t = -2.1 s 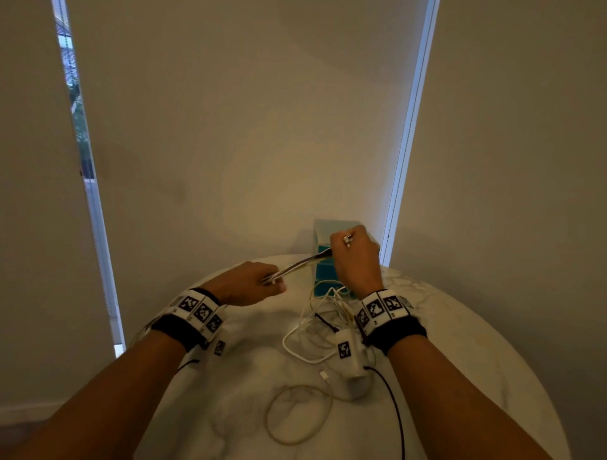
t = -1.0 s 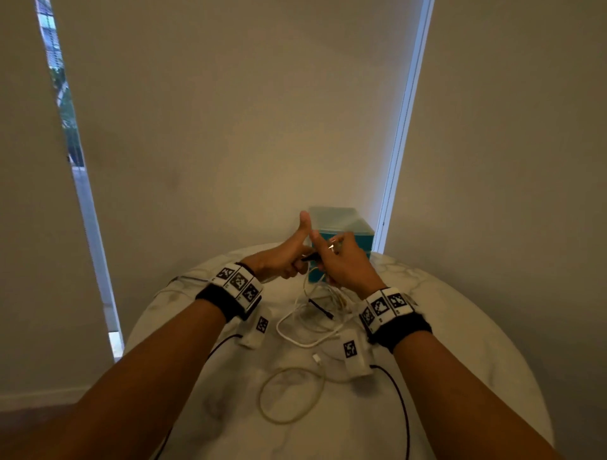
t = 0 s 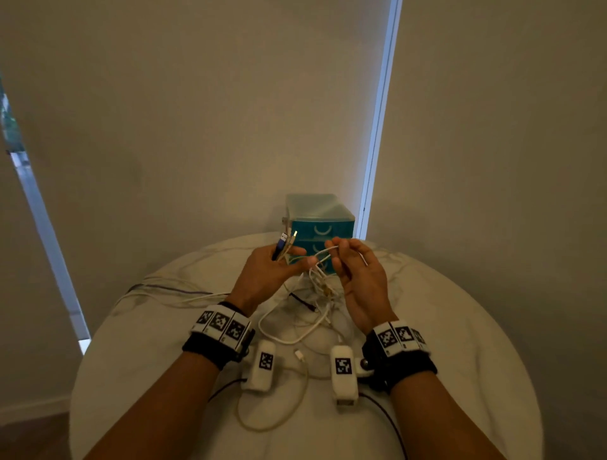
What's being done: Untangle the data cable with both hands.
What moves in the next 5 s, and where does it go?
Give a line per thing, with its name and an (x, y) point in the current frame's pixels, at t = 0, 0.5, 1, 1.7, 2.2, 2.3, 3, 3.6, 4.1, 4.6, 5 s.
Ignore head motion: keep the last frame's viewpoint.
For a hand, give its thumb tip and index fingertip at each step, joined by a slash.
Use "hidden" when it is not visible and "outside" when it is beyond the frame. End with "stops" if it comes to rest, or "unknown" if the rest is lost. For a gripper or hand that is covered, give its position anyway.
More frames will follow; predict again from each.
bundle of white and dark cables: (282, 248) (248, 230) (286, 261) (286, 298) (287, 300) (292, 301) (256, 235) (263, 234) (278, 245) (275, 245) (258, 234)
white USB cable: (313, 294) (307, 268) (318, 282) (328, 283) (325, 293) (326, 295) (291, 279) (318, 244) (311, 271) (341, 236) (298, 269)
left hand: (313, 260)/(305, 254) (274, 227)/(274, 233) (309, 265)/(305, 285) (311, 318)/(294, 327) (305, 333)/(280, 326) (313, 335)/(281, 327) (293, 250)/(281, 263) (299, 244)/(288, 247) (309, 263)/(307, 244) (309, 254)/(306, 257) (289, 233)/(293, 235)
right hand: (346, 245)/(346, 239) (345, 259)/(336, 260) (352, 256)/(350, 241) (383, 265)/(385, 244) (363, 266)/(358, 258) (367, 263)/(360, 258) (334, 240)/(324, 246) (396, 202)/(381, 210) (314, 260)/(311, 270) (359, 218)/(348, 225) (334, 243)/(330, 253)

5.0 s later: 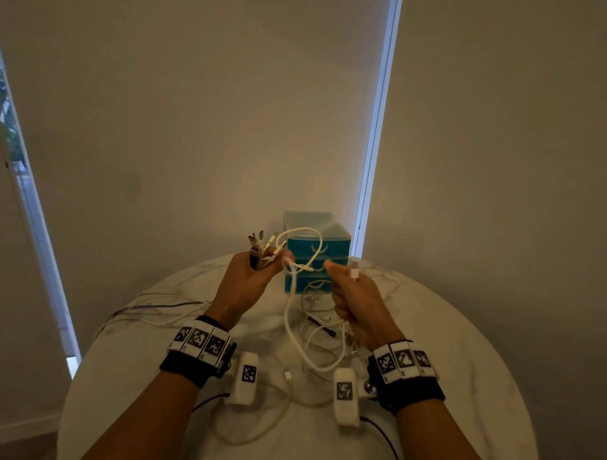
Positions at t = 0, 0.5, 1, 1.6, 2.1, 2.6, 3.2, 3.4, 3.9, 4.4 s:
bundle of white and dark cables: (257, 253) (273, 265) (244, 260) (235, 245) (218, 243) (279, 266) (234, 200) (236, 190) (162, 171) (205, 179)
white USB cable: (296, 289) (301, 287) (322, 275) (305, 284) (300, 302) (308, 309) (305, 274) (308, 264) (289, 235) (288, 231)
left hand: (288, 253)/(291, 255) (306, 288)/(304, 278) (254, 265)/(249, 285) (267, 229)/(276, 247) (258, 240)/(256, 245) (307, 262)/(293, 302) (273, 203)/(267, 209) (273, 192)/(273, 199) (206, 156)/(199, 169) (248, 168)/(248, 180)
right hand: (331, 263)/(327, 273) (330, 266)/(322, 270) (387, 246)/(384, 234) (313, 275)/(310, 263) (321, 284)/(316, 281) (318, 304)/(312, 311) (357, 287)/(349, 282) (345, 250)/(345, 254) (364, 275)/(362, 287) (280, 224)/(289, 220)

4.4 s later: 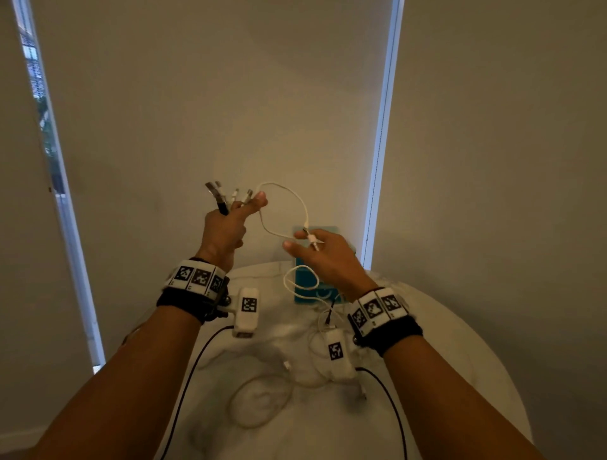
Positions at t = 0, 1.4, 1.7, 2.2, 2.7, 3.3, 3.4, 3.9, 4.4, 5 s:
bundle of white and dark cables: (223, 202) (191, 222) (222, 233) (275, 256) (310, 292) (261, 318) (258, 321) (252, 328) (246, 322) (253, 301)
white USB cable: (296, 247) (296, 277) (294, 263) (299, 265) hidden hidden hidden hidden hidden hidden
left hand: (260, 192)/(260, 201) (222, 217)/(217, 234) (249, 234)/(232, 249) (282, 254)/(292, 264) (316, 287)/(325, 288) (210, 295)/(208, 288) (204, 317)/(197, 309) (189, 301)/(182, 301) (119, 278)/(88, 293) (225, 331)/(216, 326)
right hand: (288, 240)/(297, 236) (307, 232)/(289, 240) (326, 238)/(317, 239) (317, 265)/(315, 260) (306, 274)/(298, 276) (331, 277)/(321, 285) (328, 272)/(319, 285) (324, 267)/(315, 280) (331, 261)/(318, 282) (320, 256)/(314, 267)

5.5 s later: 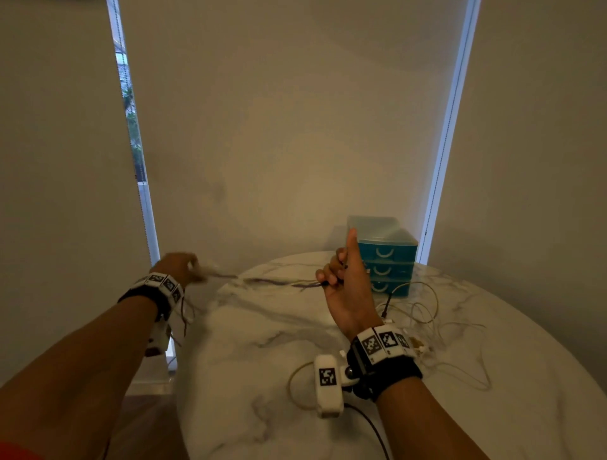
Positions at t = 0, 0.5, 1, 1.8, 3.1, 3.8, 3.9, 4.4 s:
bundle of white and dark cables: (270, 281) (304, 301) (279, 310) (263, 320) (261, 321) (243, 326) stops
beige data cable: (303, 385) (303, 385) (303, 385) (303, 385) (303, 385) (344, 380) (364, 350) (381, 332)
thin cable with black plug: (422, 313) (422, 313) (422, 313) (422, 313) (422, 313) (422, 313) (422, 313) (409, 297)
left hand: (199, 279)/(190, 269) (328, 256)/(330, 257) (373, 265)/(363, 308) (355, 266)/(360, 303) (358, 264)/(365, 304) (329, 235)/(337, 272) (340, 240)/(340, 275) (360, 279)/(348, 293)
right hand: (352, 234)/(342, 261) (359, 260)/(355, 280) (383, 264)/(369, 276) (368, 282)/(367, 268) (372, 280)/(366, 267) (355, 364)/(350, 351) (360, 332)/(360, 323) (398, 295)/(393, 298)

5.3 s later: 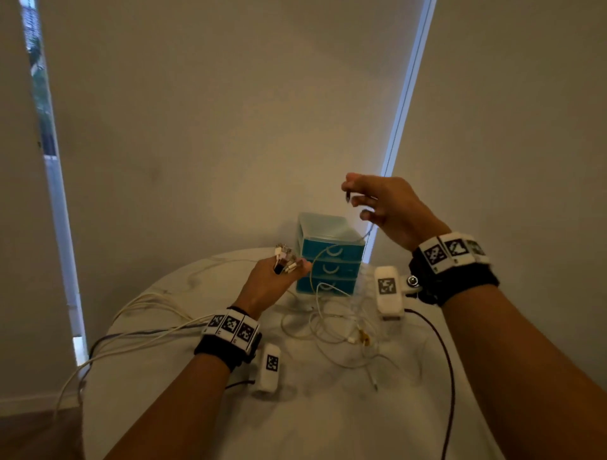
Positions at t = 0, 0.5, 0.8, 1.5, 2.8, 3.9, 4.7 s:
bundle of white and dark cables: (180, 328) (181, 325) (180, 326) (186, 323) (174, 322) (179, 312) (180, 323)
beige data cable: (322, 327) (319, 322) (313, 311) (320, 305) (322, 274) (312, 276) (296, 293)
thin cable with black plug: (353, 245) (351, 203) (337, 296) (340, 319) (360, 336) stops
left hand: (307, 263)/(304, 264) (299, 255)/(302, 266) (303, 255)/(304, 261) (320, 267)/(322, 267) (277, 259)/(275, 272) (293, 262)/(288, 262) (304, 250)/(303, 262)
right hand: (351, 183)/(346, 182) (394, 181)/(386, 177) (332, 266)/(331, 260) (332, 287)/(331, 289) (360, 289)/(351, 295) (333, 278)/(329, 276) (299, 280)/(296, 274)

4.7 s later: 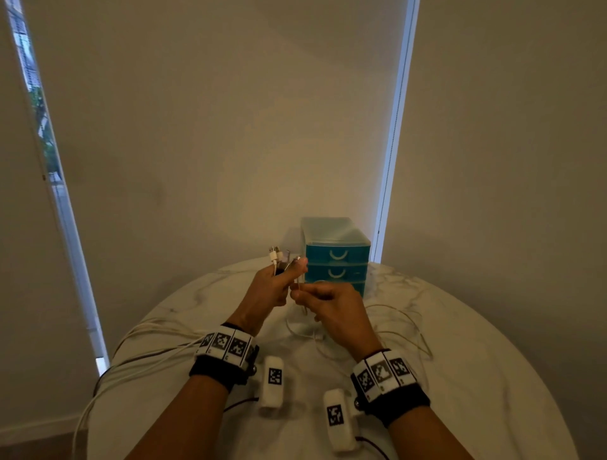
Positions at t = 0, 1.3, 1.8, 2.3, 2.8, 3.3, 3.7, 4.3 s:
bundle of white and dark cables: (180, 343) (178, 345) (174, 344) (178, 339) (174, 336) (162, 341) (164, 336) (157, 335)
beige data cable: (298, 304) (309, 296) (330, 275) (301, 300) (289, 271) (275, 258) (269, 259) (261, 257)
thin cable with black plug: (389, 327) (389, 327) (389, 327) (389, 327) (389, 327) (323, 347) (365, 331) (337, 325)
left hand: (303, 257)/(304, 269) (310, 271)/(303, 270) (292, 266)/(291, 283) (308, 266)/(301, 279) (287, 248)/(290, 252) (261, 233)/(270, 242) (256, 238)/(262, 245) (241, 233)/(247, 237)
right hand: (299, 289)/(297, 283) (330, 288)/(331, 282) (391, 276)/(382, 270) (315, 303)/(305, 301) (338, 300)/(348, 290) (325, 316)/(322, 323) (377, 294)/(369, 299) (351, 277)/(352, 276)

